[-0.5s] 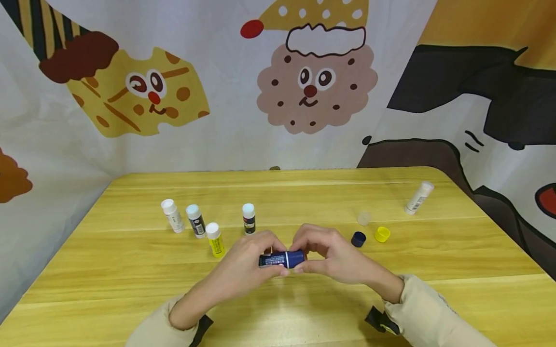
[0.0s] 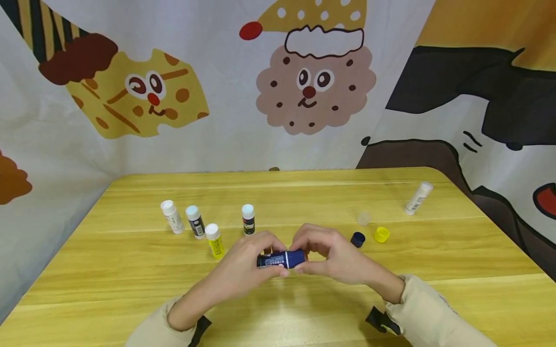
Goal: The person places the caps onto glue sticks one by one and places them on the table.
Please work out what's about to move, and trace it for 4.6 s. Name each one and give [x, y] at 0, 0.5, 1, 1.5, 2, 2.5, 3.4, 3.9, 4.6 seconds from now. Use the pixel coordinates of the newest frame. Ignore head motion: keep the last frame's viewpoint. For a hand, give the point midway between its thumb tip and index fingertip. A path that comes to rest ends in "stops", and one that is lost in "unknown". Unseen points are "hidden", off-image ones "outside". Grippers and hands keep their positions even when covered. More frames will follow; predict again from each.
capped dark blue glue stick: [281, 260] [280, 258] [285, 252] [295, 246] [308, 236] [325, 222] [364, 200] [381, 194] [387, 194]
left hand: [289, 266] [291, 263] [284, 259] [275, 254] [261, 248] [240, 240] [204, 229] [196, 231] [197, 236]
right hand: [294, 264] [296, 259] [304, 251] [314, 243] [326, 231] [341, 215] [376, 192] [393, 184] [399, 184]

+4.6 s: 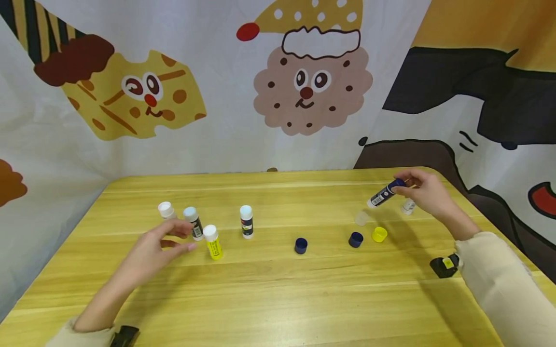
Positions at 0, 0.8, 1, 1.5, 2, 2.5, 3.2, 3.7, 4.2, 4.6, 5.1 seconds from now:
left hand: [195, 237] [199, 235] [202, 233] [207, 233] [211, 232] [213, 233] [214, 234] stops
right hand: [396, 183] [393, 184] [392, 184] [389, 184] [388, 185] [394, 186] [387, 219] [383, 232] [382, 236] stops

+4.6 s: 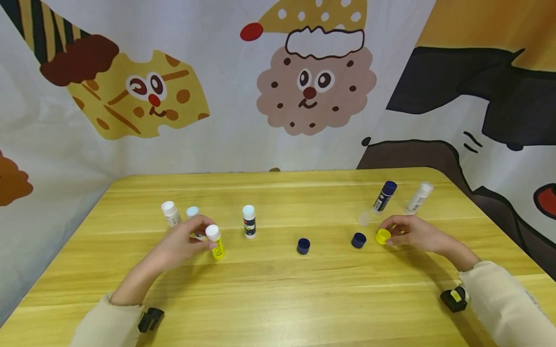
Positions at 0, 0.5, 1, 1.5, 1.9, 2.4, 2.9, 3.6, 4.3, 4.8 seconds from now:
yellow glue stick: [215, 242] [213, 243] [213, 238] [217, 237] [219, 237] [226, 240] [237, 247] [257, 253] [269, 254] [271, 255]
yellow cap: [383, 236] [384, 237] [386, 233] [383, 223] [371, 220] [353, 219] [334, 229] [314, 241] [303, 249] [301, 251]
left hand: [217, 237] [216, 237] [214, 233] [219, 232] [225, 232] [233, 235] [248, 242] [268, 259] [282, 259] [285, 261]
right hand: [386, 237] [387, 238] [388, 234] [385, 224] [374, 221] [354, 221] [333, 232] [312, 245] [300, 254] [298, 257]

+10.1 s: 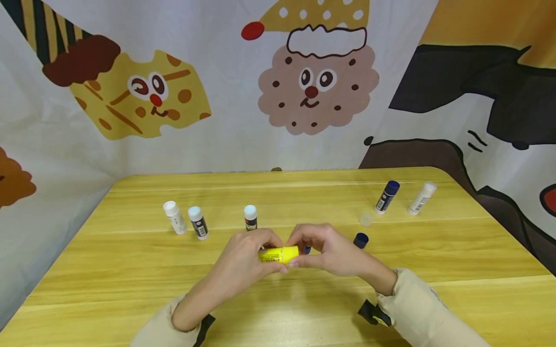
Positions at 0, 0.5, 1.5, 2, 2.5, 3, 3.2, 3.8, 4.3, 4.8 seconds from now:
yellow glue stick: [274, 254] [275, 256] [278, 251] [290, 239] [318, 218] [340, 206] [346, 202] [354, 201] stops
yellow cap: [291, 253] [292, 254] [299, 246] [313, 231] [337, 210] [356, 197] [362, 194] [366, 189] [364, 188] [362, 186]
left hand: [286, 263] [288, 264] [286, 257] [275, 246] [264, 242] [253, 240] [250, 238] [244, 232] stops
right hand: [289, 259] [291, 260] [298, 251] [313, 235] [337, 214] [354, 199] [359, 195] [365, 190] [362, 187] [360, 185]

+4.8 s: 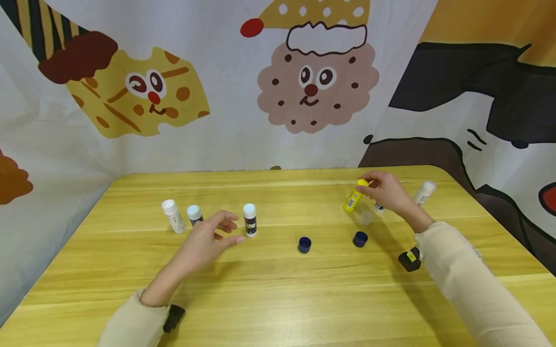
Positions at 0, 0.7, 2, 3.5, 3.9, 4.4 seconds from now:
left hand: [242, 230] [241, 227] [243, 215] [251, 218] stops
right hand: [360, 184] [360, 183] [365, 227] [363, 241] stops

